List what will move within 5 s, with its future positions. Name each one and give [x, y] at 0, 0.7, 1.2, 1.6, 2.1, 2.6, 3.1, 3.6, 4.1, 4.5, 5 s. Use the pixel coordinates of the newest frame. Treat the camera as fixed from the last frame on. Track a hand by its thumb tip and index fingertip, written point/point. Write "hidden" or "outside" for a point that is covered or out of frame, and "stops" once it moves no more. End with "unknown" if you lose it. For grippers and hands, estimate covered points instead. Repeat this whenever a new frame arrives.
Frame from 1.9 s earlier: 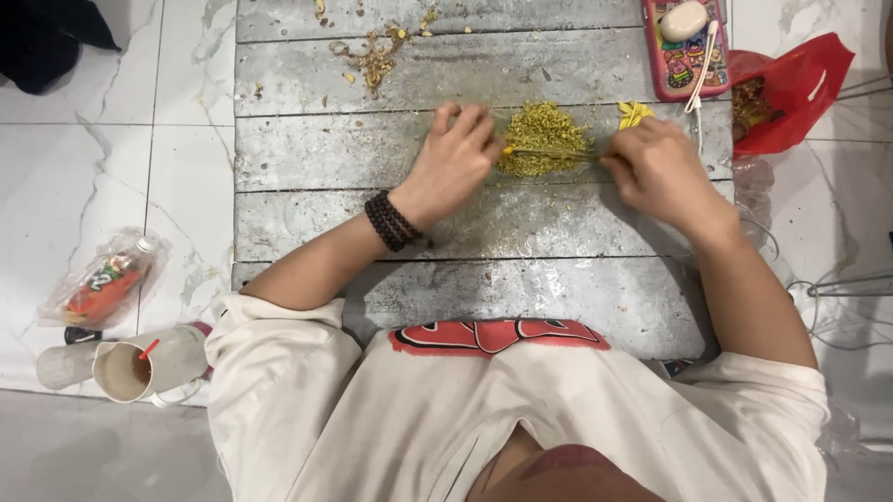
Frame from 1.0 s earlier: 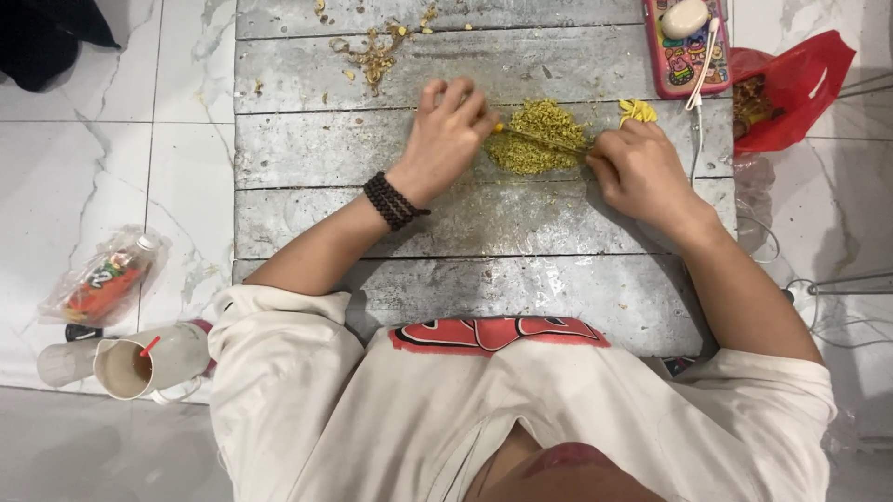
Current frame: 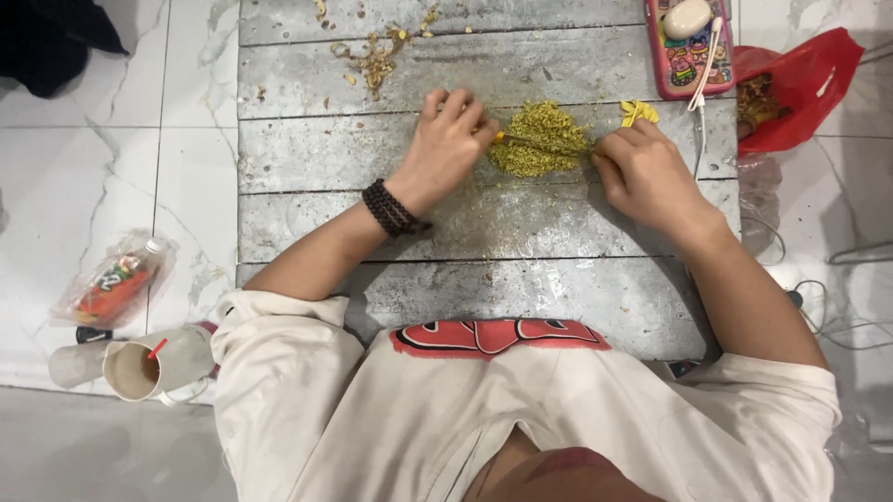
knife with yellow handle: [516, 141] [518, 137] [516, 142] [525, 147] [514, 152] [519, 136] [520, 122] [516, 123] [532, 106] [523, 124] [521, 121]
left hand: [490, 136]/[496, 119] [488, 133]/[492, 118] [489, 138]/[495, 120] [495, 141]/[501, 134] [478, 150]/[485, 144] [484, 127]/[489, 123] [489, 118]/[496, 106] [499, 116]/[500, 98] [508, 91]/[516, 82] [496, 115]/[492, 103] [493, 116]/[493, 104]
right hand: [601, 160]/[601, 155] [601, 157]/[602, 158] [602, 159]/[603, 162] [604, 158]/[607, 157] [589, 157]/[602, 157] [593, 159]/[595, 159] [596, 157]/[596, 157] [600, 160]/[599, 155] [610, 151]/[608, 147] [585, 167]/[593, 161] [603, 164]/[594, 147]

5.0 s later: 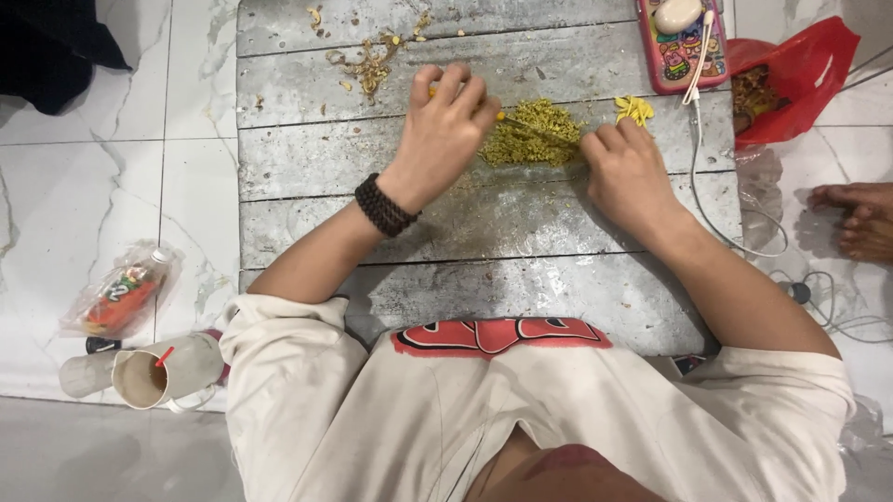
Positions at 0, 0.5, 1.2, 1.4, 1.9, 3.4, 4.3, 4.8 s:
knife with yellow handle: [515, 123] [514, 149] [510, 138] [510, 130] [508, 133] [513, 125] [523, 101] [511, 124]
left hand: [486, 119]/[486, 107] [478, 147]/[482, 145] [473, 132]/[477, 130] [478, 129]/[474, 118] [477, 125]/[478, 115] [490, 110]/[489, 103] [500, 87]/[503, 79] [483, 118]/[485, 106]
right hand: [598, 162]/[589, 146] [583, 145]/[591, 149] [579, 144]/[586, 151] [588, 149]/[581, 143] [592, 158]/[580, 134] [595, 153]/[585, 144] [601, 122]/[595, 117] [592, 129]/[582, 126]

